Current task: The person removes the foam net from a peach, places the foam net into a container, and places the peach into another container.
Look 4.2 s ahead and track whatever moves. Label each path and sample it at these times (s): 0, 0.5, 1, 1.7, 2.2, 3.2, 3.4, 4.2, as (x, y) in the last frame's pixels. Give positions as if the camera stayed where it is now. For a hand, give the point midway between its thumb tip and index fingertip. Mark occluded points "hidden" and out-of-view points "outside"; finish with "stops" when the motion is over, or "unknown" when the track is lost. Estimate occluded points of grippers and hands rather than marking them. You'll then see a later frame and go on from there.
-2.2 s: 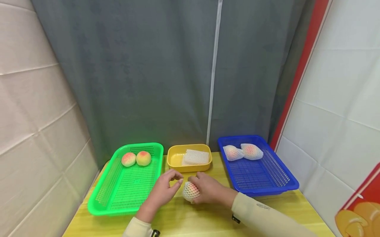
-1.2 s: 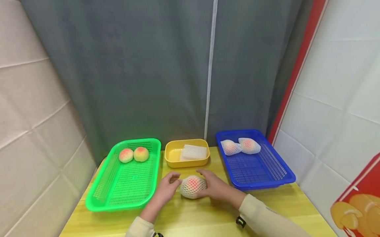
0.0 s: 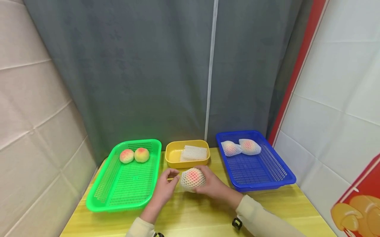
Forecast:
yellow-pink peach: (194, 178) (196, 167) (196, 168) (191, 173) (189, 173) (181, 174) (179, 174) (169, 173)
white foam net: (193, 179) (195, 168) (195, 169) (192, 174) (192, 174) (195, 175) (198, 175) (193, 154)
left hand: (179, 176) (177, 170) (183, 172) (188, 177) (186, 176) (183, 175) (181, 175) (169, 174)
right hand: (193, 180) (195, 169) (194, 170) (190, 174) (191, 174) (202, 177) (204, 176) (201, 154)

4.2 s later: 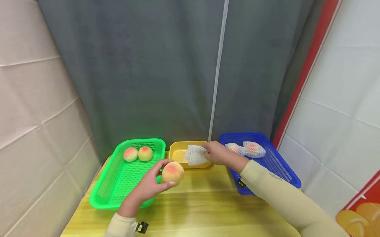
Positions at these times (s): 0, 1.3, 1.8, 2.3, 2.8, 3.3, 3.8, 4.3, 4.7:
yellow-pink peach: (173, 173) (171, 173) (171, 174) (170, 173) (168, 173) (165, 175) (157, 173) (140, 163) (132, 158)
white foam net: (197, 155) (179, 143) (180, 157) (180, 157) (184, 156) stops
left hand: (174, 174) (172, 174) (172, 175) (171, 174) (169, 174) (166, 176) (158, 174) (140, 163) (128, 155)
right hand: (206, 155) (187, 146) (183, 161) (184, 162) (185, 155) (195, 170) (201, 182) (203, 186) (204, 187)

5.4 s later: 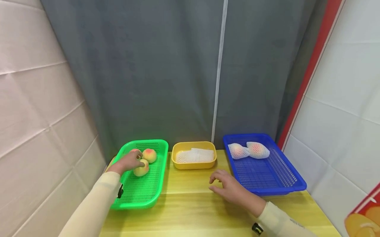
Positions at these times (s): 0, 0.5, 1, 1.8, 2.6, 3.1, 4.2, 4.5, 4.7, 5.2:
yellow-pink peach: (141, 168) (142, 167) (135, 167) (127, 170) stops
left hand: (141, 163) (140, 167) (134, 165) (158, 161) (196, 178) (225, 177) (255, 182) (255, 184) stops
right hand: (210, 187) (211, 189) (211, 190) (217, 183) (224, 179) (248, 171) (258, 165) (257, 158) (256, 152) (253, 150)

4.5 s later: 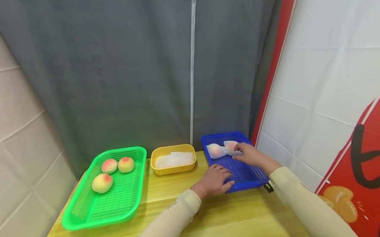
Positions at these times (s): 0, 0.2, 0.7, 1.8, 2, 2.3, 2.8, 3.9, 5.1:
yellow-pink peach: (233, 147) (234, 148) (231, 148) (233, 147) (233, 143) (234, 142) (231, 149) (194, 169) (180, 193)
white foam net: (232, 147) (231, 147) (229, 147) (230, 147) (231, 143) (232, 143) (229, 149) (192, 169) (177, 193)
left hand: (234, 181) (234, 182) (234, 183) (233, 183) (232, 183) (233, 184) (231, 183) (174, 173) (166, 179)
right hand: (234, 156) (233, 150) (231, 148) (233, 147) (235, 143) (235, 143) (230, 150) (192, 171) (179, 195)

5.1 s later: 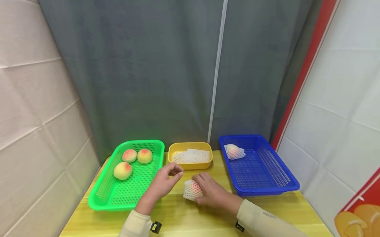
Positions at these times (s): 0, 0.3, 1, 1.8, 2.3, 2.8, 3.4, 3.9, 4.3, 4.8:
yellow-pink peach: (195, 190) (195, 191) (194, 191) (196, 192) (196, 191) (196, 191) (201, 173) (201, 172) (200, 174) (200, 175)
white foam net: (192, 190) (192, 191) (193, 192) (196, 192) (195, 192) (195, 192) (199, 174) (200, 172) (199, 175) (199, 176)
left hand: (183, 174) (183, 176) (185, 179) (184, 182) (183, 184) (182, 183) (176, 176) (180, 175) (187, 177) (190, 179)
right hand: (193, 192) (192, 193) (193, 192) (202, 189) (197, 191) (195, 192) (200, 175) (201, 174) (199, 177) (198, 178)

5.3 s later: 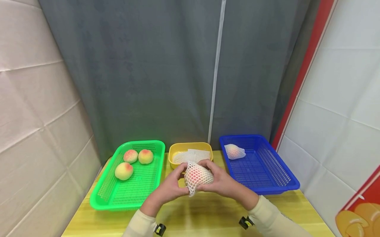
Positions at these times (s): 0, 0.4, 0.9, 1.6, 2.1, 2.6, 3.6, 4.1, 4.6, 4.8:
yellow-pink peach: (197, 176) (195, 176) (187, 177) (186, 178) (184, 177) (183, 178) (179, 178) stops
white foam net: (198, 177) (197, 177) (197, 177) (203, 180) (202, 165) (198, 146) (195, 151) stops
left hand: (193, 181) (190, 181) (187, 180) (187, 179) (185, 179) (183, 179) (180, 179) stops
right hand: (196, 178) (196, 178) (201, 182) (203, 182) (207, 166) (204, 146) (198, 150) (198, 155) (199, 155) (198, 150)

